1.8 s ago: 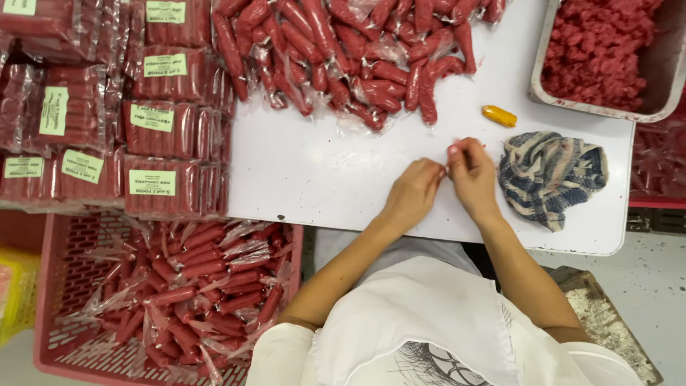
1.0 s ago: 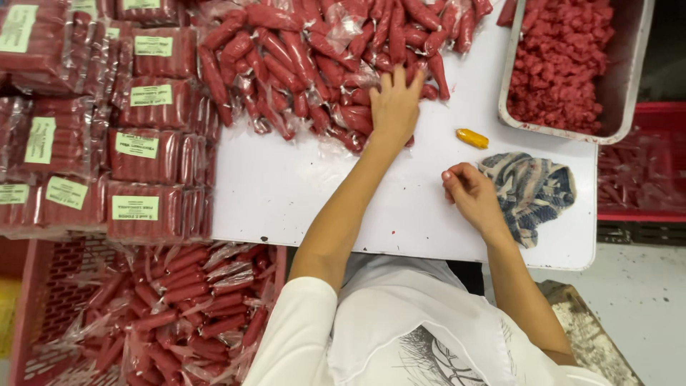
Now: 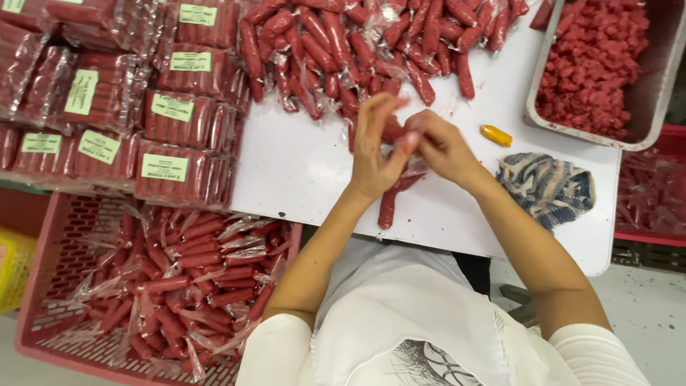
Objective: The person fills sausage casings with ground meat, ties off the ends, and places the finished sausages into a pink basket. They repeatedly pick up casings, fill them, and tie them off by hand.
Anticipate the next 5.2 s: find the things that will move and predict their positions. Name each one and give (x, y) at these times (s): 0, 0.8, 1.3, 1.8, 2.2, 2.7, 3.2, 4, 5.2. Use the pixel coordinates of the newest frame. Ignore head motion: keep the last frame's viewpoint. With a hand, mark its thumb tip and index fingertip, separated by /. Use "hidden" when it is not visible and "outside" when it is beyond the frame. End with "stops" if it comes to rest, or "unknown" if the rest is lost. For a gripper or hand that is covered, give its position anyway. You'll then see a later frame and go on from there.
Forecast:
red sausage in clear casing: (392, 131) (351, 188) (448, 191) (410, 164) (375, 208) (366, 180) (348, 193) (392, 184) hidden
red sausage in clear casing: (387, 207) (387, 207) (387, 207) (387, 207) (387, 207) (387, 207) (387, 207) hidden (431, 215)
left hand: (413, 134)/(405, 98) (354, 168)/(365, 159) (466, 167)/(465, 180) (424, 153)/(433, 159) (357, 195)/(359, 185) (370, 181)/(369, 175) (345, 179)/(343, 178) (397, 182)/(402, 181) (456, 182)/(454, 205)
right hand: (410, 136)/(407, 134) (368, 167)/(332, 151) (469, 171)/(475, 156) (521, 112)/(503, 88) (368, 185)/(356, 179) (376, 173)/(375, 178) (358, 176)/(351, 172) (418, 141)/(415, 145) (464, 154)/(452, 155)

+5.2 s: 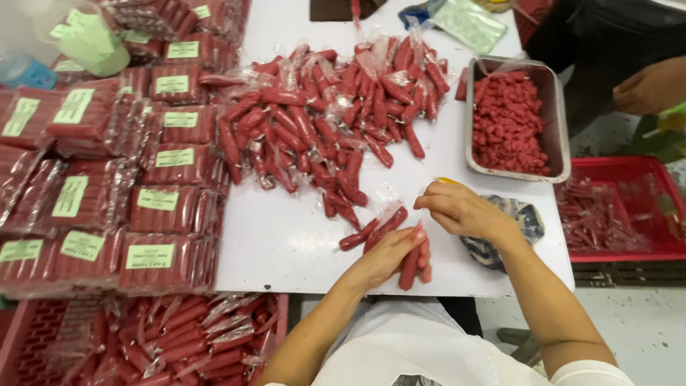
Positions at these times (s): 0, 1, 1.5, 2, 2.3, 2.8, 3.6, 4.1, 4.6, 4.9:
red sausage in clear casing: (411, 264) (383, 265) (371, 265) (393, 254) (406, 214) (376, 206) (393, 222) (362, 242) (388, 226) hidden
left hand: (425, 231)/(429, 252) (409, 203)/(419, 201) (391, 220)/(389, 235) (390, 219)/(399, 232) (416, 203)/(415, 204) (372, 228)/(370, 221) (394, 228)/(394, 226) (366, 229)/(368, 232) (401, 222)/(401, 222) (330, 266)/(337, 263)
right hand: (428, 207)/(417, 208) (413, 208)/(400, 186) (400, 231)/(409, 228) (505, 137)/(508, 136) (444, 195)/(434, 178) (380, 236)/(383, 234) (401, 221)/(392, 214) (379, 229)/(370, 223) (411, 203)/(408, 207) (394, 216)/(389, 220)

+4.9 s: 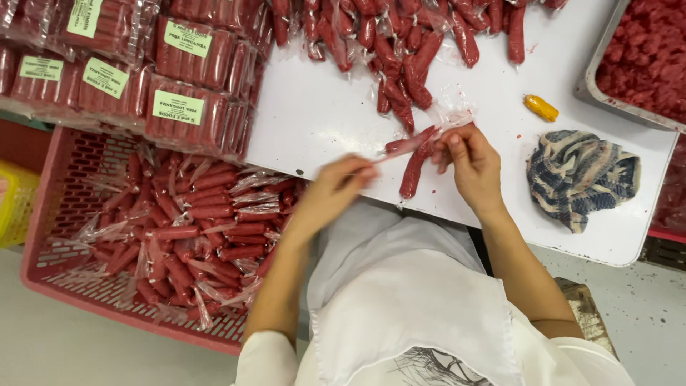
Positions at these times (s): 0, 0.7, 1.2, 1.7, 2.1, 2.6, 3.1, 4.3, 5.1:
red sausage in clear casing: (414, 172) (470, 142) (402, 177) (464, 127) (481, 184) (446, 142) (439, 135) (425, 154) (436, 168)
left hand: (366, 176)/(374, 175) (481, 140)/(476, 143) (413, 147)/(423, 161) (466, 125)/(467, 125) (521, 163)/(514, 174) (447, 144)/(445, 143) (420, 149)/(416, 144) (417, 150)/(418, 150) (443, 163)/(445, 165)
right hand: (454, 136)/(446, 140) (488, 131)/(490, 130) (471, 138)/(447, 89) (468, 129)/(476, 126) (575, 135)/(587, 133) (477, 143)/(474, 108) (425, 162)/(425, 154) (424, 157)/(422, 148) (455, 147)/(452, 150)

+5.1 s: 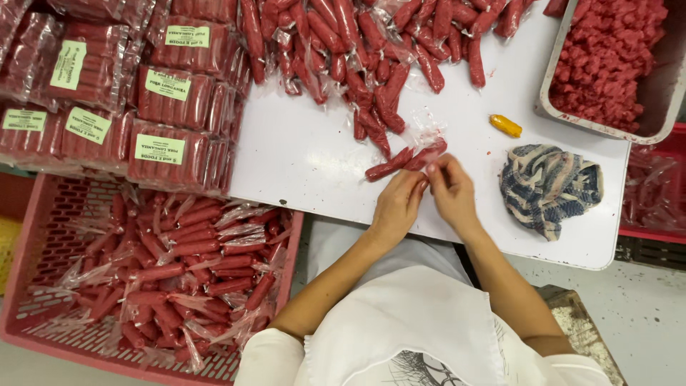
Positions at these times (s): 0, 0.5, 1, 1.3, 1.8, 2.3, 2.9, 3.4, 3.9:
red sausage in clear casing: (418, 186) (171, 278) stops
red sausage in clear casing: (427, 157) (417, 165) (468, 182) (442, 209) (399, 140) (416, 175) (407, 181) (426, 193) hidden
left hand: (422, 181)/(425, 183) (266, 219)/(260, 212) (491, 152)/(493, 162) (455, 167)/(461, 187) (389, 168)/(387, 162) (417, 162)/(417, 154) (410, 164)/(409, 163) (438, 185)/(434, 185) (293, 212)/(292, 211)
right hand: (433, 165)/(431, 168) (418, 138)/(416, 130) (501, 142)/(508, 145) (427, 118)/(442, 129) (398, 163)/(407, 174) (434, 159)/(422, 163) (418, 169)/(415, 165) (440, 169)/(437, 173) (402, 158)/(397, 140)

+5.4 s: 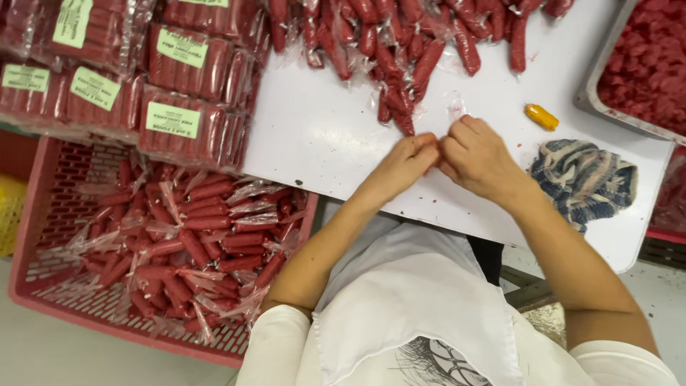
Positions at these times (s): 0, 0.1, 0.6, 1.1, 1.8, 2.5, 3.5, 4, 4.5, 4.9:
red sausage in clear casing: (431, 163) (441, 185) (435, 162) (437, 206) (441, 176) (431, 179) hidden hidden hidden hidden
red sausage in clear casing: (459, 139) (459, 139) (459, 139) (459, 139) (459, 139) (459, 139) (417, 171) (455, 186) (428, 164) (467, 214)
left hand: (435, 151)/(435, 162) (465, 165)/(464, 180) (465, 141)/(475, 150) (436, 189)/(436, 182) (451, 161)/(450, 161) (439, 161)/(448, 165) (396, 172)/(389, 138) (483, 169)/(481, 186) (427, 160)/(436, 170) (511, 196)/(502, 212)
right hand: (432, 156)/(449, 150) (467, 170)/(482, 156) (645, 94)/(646, 60) (448, 164)/(436, 153) (461, 162)/(462, 144) (443, 159)/(441, 152) (437, 153)/(433, 148) (521, 150)/(506, 146) (429, 173)/(447, 167) (609, 161)/(624, 165)

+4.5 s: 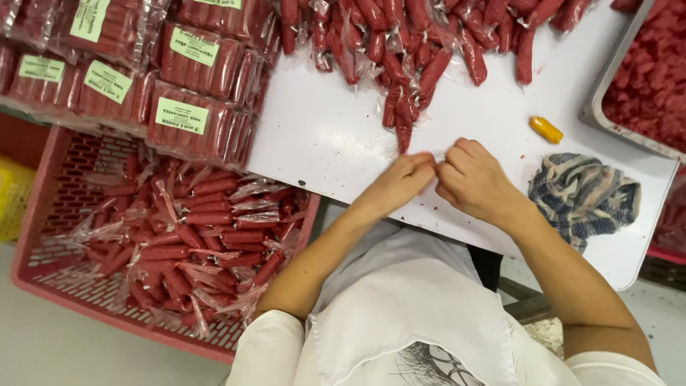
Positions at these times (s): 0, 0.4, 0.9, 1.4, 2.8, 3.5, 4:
red sausage in clear casing: (429, 172) (468, 223) (461, 201) (456, 180) (464, 179) hidden hidden
red sausage in clear casing: (404, 131) (404, 131) (404, 131) (404, 131) (404, 131) (387, 156) (453, 201)
left hand: (428, 167)/(436, 178) (509, 208)/(499, 223) (458, 146)/(455, 149) (459, 160)/(463, 159) (468, 176)/(469, 177) (372, 174)/(363, 143) (475, 173)/(480, 184)
right hand: (429, 180)/(447, 176) (610, 178)/(625, 182) (485, 150)/(477, 141) (476, 171)/(461, 172) (489, 148)/(486, 153) (413, 163)/(411, 156) (511, 123)/(506, 118)

